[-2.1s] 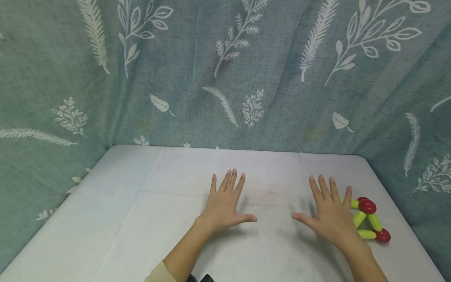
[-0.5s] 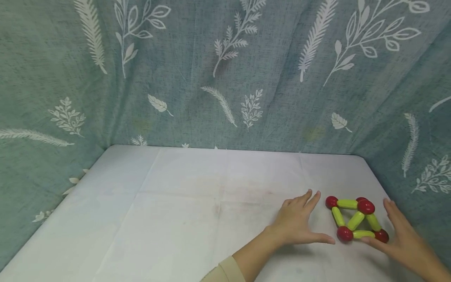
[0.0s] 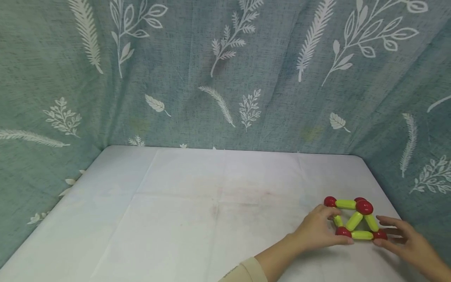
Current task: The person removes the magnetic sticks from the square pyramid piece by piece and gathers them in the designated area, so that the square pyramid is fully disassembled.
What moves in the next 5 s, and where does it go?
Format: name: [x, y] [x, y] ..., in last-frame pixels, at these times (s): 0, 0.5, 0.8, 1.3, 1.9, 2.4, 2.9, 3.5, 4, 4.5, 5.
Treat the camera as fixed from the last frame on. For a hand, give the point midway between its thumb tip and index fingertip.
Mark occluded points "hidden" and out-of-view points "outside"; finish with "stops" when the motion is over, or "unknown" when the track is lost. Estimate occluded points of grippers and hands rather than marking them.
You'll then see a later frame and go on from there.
red and green magnetic frame: [354, 219] [350, 220] [344, 220] [325, 215] [303, 210] [288, 209] [272, 212] [260, 220] stops
red magnetic ball: [364, 208] [361, 208] [354, 206] [335, 201] [310, 196] [293, 195] [276, 198] [263, 208] [261, 207] [261, 207] [258, 205]
lime green magnetic stick: hidden hidden hidden hidden hidden hidden [284, 197] [272, 205] [270, 204] stops
lime green magnetic stick: [345, 204] [343, 204] [336, 204] [319, 199] [296, 195] [280, 194] [264, 197] [252, 204] [251, 204] [251, 205] [248, 203]
lime green magnetic stick: [371, 222] [368, 223] [361, 222] [342, 216] [317, 210] [300, 209] [284, 213] [271, 222] stops
left hand: [339, 227] [333, 232] [325, 231] [307, 227] [283, 221] [266, 220] [250, 224] [235, 231] [246, 209] [256, 205] [253, 203]
right hand: [364, 226] [361, 233] [355, 233] [335, 228] [310, 221] [294, 220] [280, 224] [268, 234] [263, 225] stops

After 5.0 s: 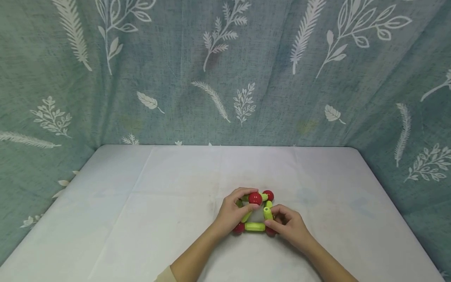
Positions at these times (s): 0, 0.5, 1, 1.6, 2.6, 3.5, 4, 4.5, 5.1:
red and green magnetic frame: [254, 212] [254, 213] [255, 220] [255, 220] [245, 206] [247, 209] [253, 209] stops
red magnetic ball: [255, 199] [252, 198] [256, 204] [256, 205] [242, 193] [247, 197] [252, 197] [256, 197] [245, 192]
lime green magnetic stick: [264, 197] [263, 198] [266, 205] [265, 205] [247, 178] [240, 180] stops
lime green magnetic stick: [245, 198] hidden hidden hidden [231, 196] [237, 202] [242, 204] [246, 205] [240, 210]
lime green magnetic stick: [268, 214] [268, 220] [267, 228] [267, 228] [261, 201] [265, 196] [268, 192] stops
left hand: [250, 198] [247, 196] [251, 203] [250, 203] [239, 192] [239, 196] [245, 195] [248, 196] [239, 192]
right hand: [258, 219] [261, 219] [261, 206] [254, 205] [259, 203] [262, 202] [254, 212] [252, 214] [258, 218]

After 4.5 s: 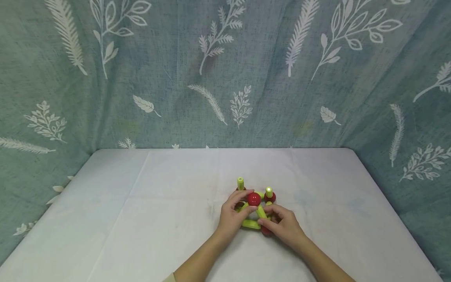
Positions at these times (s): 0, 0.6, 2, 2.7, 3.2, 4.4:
red magnetic ball: [254, 200] [243, 195] [240, 196] [233, 186] [221, 174] [211, 160]
left hand: [246, 198] [237, 195] [235, 198] [229, 187] [217, 173] [205, 158]
right hand: [251, 217] [256, 220] [259, 219] [259, 218] [260, 219] [259, 222]

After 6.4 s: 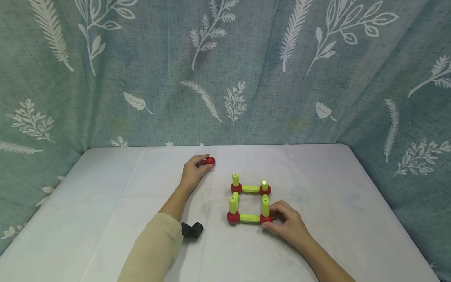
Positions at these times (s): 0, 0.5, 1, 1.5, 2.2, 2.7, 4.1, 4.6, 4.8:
lime green magnetic stick: [235, 179] [235, 179] [235, 179] [229, 185] [224, 182] [210, 178] [208, 189] [207, 183] [208, 183]
left hand: [203, 160] [198, 162] [217, 178] [224, 183] [215, 179] [205, 178] [203, 189] [203, 183] [203, 183]

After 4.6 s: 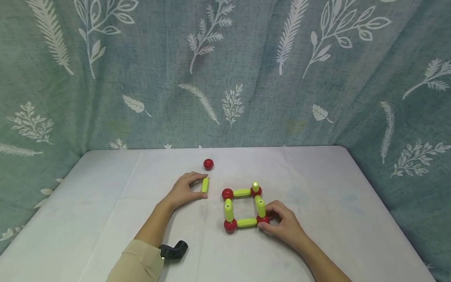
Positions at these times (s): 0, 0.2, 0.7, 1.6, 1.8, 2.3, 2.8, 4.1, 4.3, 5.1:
lime green magnetic stick: [229, 213] [229, 213] [229, 213] [229, 213] [229, 213] [229, 213] [227, 209] [202, 192] [196, 191] [190, 183]
left hand: [201, 185] [201, 185] [201, 183] [209, 201] [214, 206] [225, 213] [222, 210] [198, 193] [192, 192] [185, 183]

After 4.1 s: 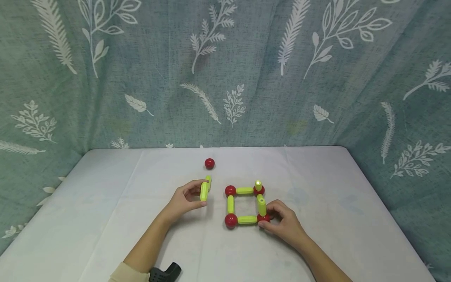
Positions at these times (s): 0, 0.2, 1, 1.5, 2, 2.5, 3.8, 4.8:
lime green magnetic stick: [204, 191] [198, 190] [191, 182] stops
lime green magnetic stick: [258, 185] [258, 185] [258, 185] [258, 185] [258, 185] [258, 185] [258, 180] [246, 169]
left hand: [200, 192] [193, 191] [186, 182] [186, 182] [193, 170] [223, 171] [253, 184] [242, 169]

